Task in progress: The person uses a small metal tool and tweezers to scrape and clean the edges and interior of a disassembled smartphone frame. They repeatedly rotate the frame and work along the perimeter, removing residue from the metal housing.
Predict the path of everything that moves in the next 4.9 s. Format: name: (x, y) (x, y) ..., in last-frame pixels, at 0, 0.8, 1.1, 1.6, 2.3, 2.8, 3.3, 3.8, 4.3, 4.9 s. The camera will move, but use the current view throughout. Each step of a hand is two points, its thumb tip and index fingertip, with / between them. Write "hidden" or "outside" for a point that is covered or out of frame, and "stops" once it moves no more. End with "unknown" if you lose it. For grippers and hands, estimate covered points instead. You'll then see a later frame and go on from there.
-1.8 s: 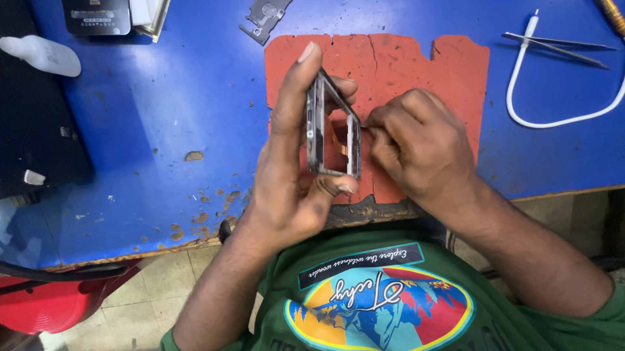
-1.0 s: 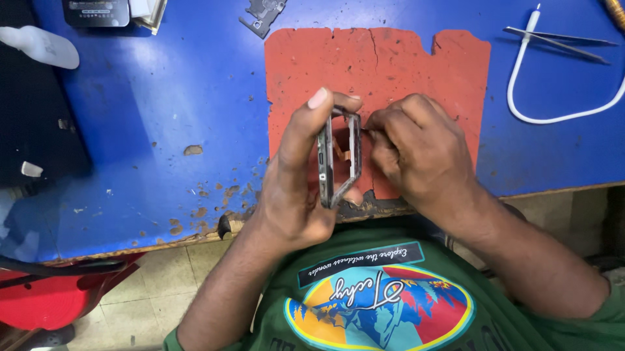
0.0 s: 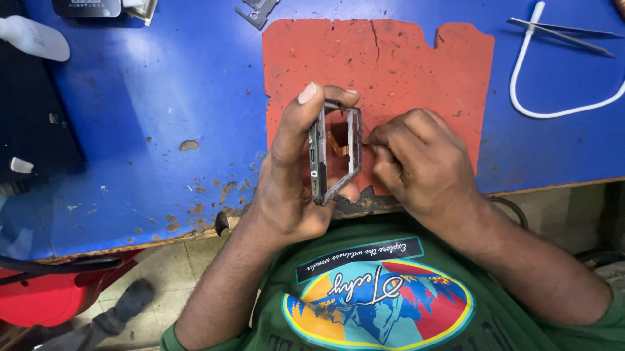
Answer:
smartphone frame with orange ribbon cable: (336, 151) (335, 153) (333, 158) (339, 162) (342, 154) (323, 157) (343, 130) (339, 126) (345, 132) (351, 147)
small thin metal blade: (367, 144) (365, 164) (364, 163) (366, 152) (393, 110) (375, 123) (372, 125) (377, 124) (372, 130) (373, 133)
left hand: (368, 191)/(304, 102) (366, 193)/(305, 109) (361, 198)/(308, 110) (337, 187)/(341, 125) (359, 193)/(349, 210) (357, 189)/(309, 169) (363, 157)/(322, 101) (361, 153)/(307, 102) (359, 148)/(339, 110) (377, 180)/(388, 192)
right hand: (377, 152)/(376, 141) (375, 171)/(374, 161) (377, 169)/(376, 161) (374, 162)/(372, 147) (407, 120)/(400, 104) (386, 126)/(387, 117) (383, 131)/(381, 116) (380, 129)/(384, 119) (378, 136)/(380, 122) (372, 140)/(377, 125)

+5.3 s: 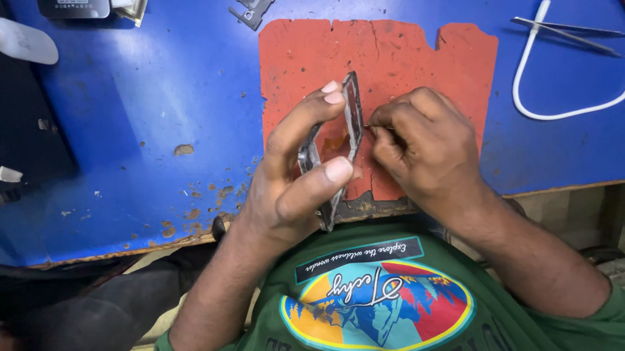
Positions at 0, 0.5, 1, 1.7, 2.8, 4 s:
smartphone frame with orange ribbon cable: (335, 146) (336, 149) (342, 154) (353, 162) (352, 182) (352, 186)
left hand: (364, 172)/(354, 163) (358, 180)/(348, 174) (361, 182)/(357, 206) (361, 204)/(373, 238) (352, 216)/(368, 245) (353, 222)/(364, 245)

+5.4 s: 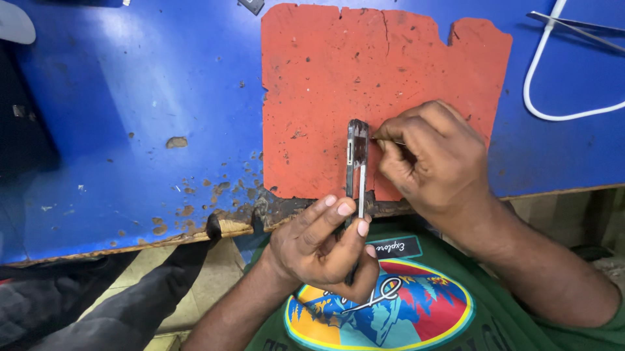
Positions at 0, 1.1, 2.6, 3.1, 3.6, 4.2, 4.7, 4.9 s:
smartphone frame with orange ribbon cable: (356, 188) (355, 186) (355, 118) (360, 131) stops
small thin metal blade: (378, 138) (372, 133) (416, 98) (398, 113) (374, 105) (376, 115) (377, 109) (375, 126)
left hand: (357, 222)/(369, 251) (350, 228)/(369, 249) (354, 205)/(384, 190) (362, 219)/(363, 163) (359, 216)/(368, 164) (363, 217)/(369, 162) (357, 215)/(366, 164) (358, 212)/(366, 165)
right hand: (383, 143)/(387, 134) (381, 137)/(381, 129) (430, 106)/(424, 93) (409, 117)/(405, 111) (386, 112)/(386, 102) (387, 124)/(387, 114) (389, 116)/(389, 106) (388, 128)/(385, 121)

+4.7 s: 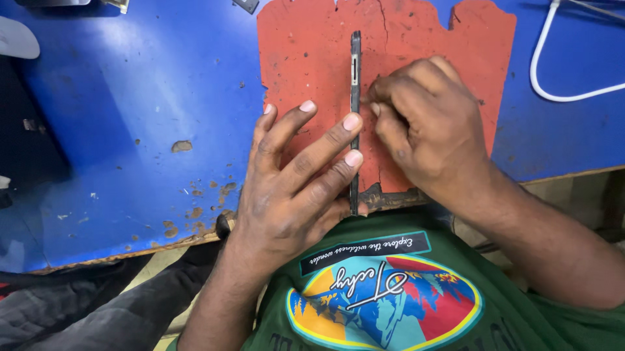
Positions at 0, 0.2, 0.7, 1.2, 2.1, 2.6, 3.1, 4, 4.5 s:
smartphone frame with orange ribbon cable: (354, 124) (353, 125) (352, 123) (354, 118) (351, 115) (349, 114) (350, 112) (336, 123) (344, 201)
small thin metal blade: (366, 101) (365, 118) (362, 111) (364, 124) (362, 155) (360, 179) (361, 184) hidden hidden
left hand: (352, 208)/(355, 157) (352, 205)/(355, 158) (355, 206)/(353, 158) (355, 201)/(355, 155) (354, 195)/(350, 148) (344, 186)/(348, 146) (346, 184)/(349, 145) (338, 181)/(275, 143) (296, 189)/(303, 115)
right hand: (379, 108)/(377, 98) (378, 120)/(374, 113) (378, 116)/(374, 106) (380, 129)/(375, 118) (375, 161)/(371, 147) (374, 186)/(370, 171) (373, 190)/(369, 177) (414, 189)/(407, 121) (468, 174)/(452, 112)

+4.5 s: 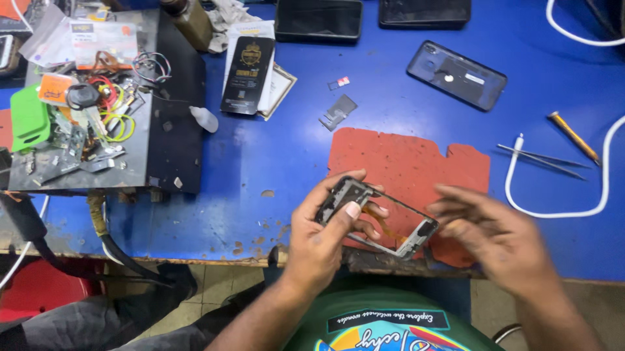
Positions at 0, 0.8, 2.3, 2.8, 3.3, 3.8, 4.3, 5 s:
smartphone frame with orange ribbon cable: (377, 217) (379, 207) (376, 218) (368, 217) (357, 213) stops
small thin metal blade: hidden (482, 196) (428, 208) (440, 208) (390, 203) (391, 204) (392, 205) (384, 205)
left hand: (353, 204)/(361, 172) (339, 193)/(343, 164) (373, 249)/(376, 197) (354, 249)/(349, 188) (349, 244)/(340, 184) stops
right hand: (453, 226)/(442, 190) (488, 198)/(495, 196) (442, 209)/(439, 206) (443, 210)/(442, 205) (404, 206)/(399, 201) (409, 207)/(401, 203) (409, 208)/(404, 204) (395, 208)/(392, 202)

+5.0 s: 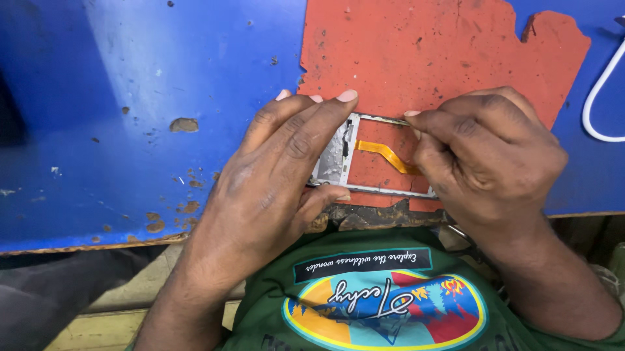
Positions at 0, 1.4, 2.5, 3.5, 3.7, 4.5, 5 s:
smartphone frame with orange ribbon cable: (371, 154) (365, 157) (363, 159) stops
small thin metal blade: (404, 122) (368, 117) (393, 125) (373, 126) (369, 126) (378, 127) (375, 127)
left hand: (350, 202)/(347, 94) (343, 203)/(345, 105) (349, 204)/(345, 97) (348, 205)/(347, 100) (343, 205)/(346, 101) (344, 206)/(339, 106) (348, 204)/(340, 105)
right hand: (421, 128)/(422, 119) (394, 134)/(391, 120) (407, 131)/(411, 124) (391, 128)/(393, 123) (393, 131)/(395, 127) (397, 132)/(398, 125) (399, 130)/(396, 127)

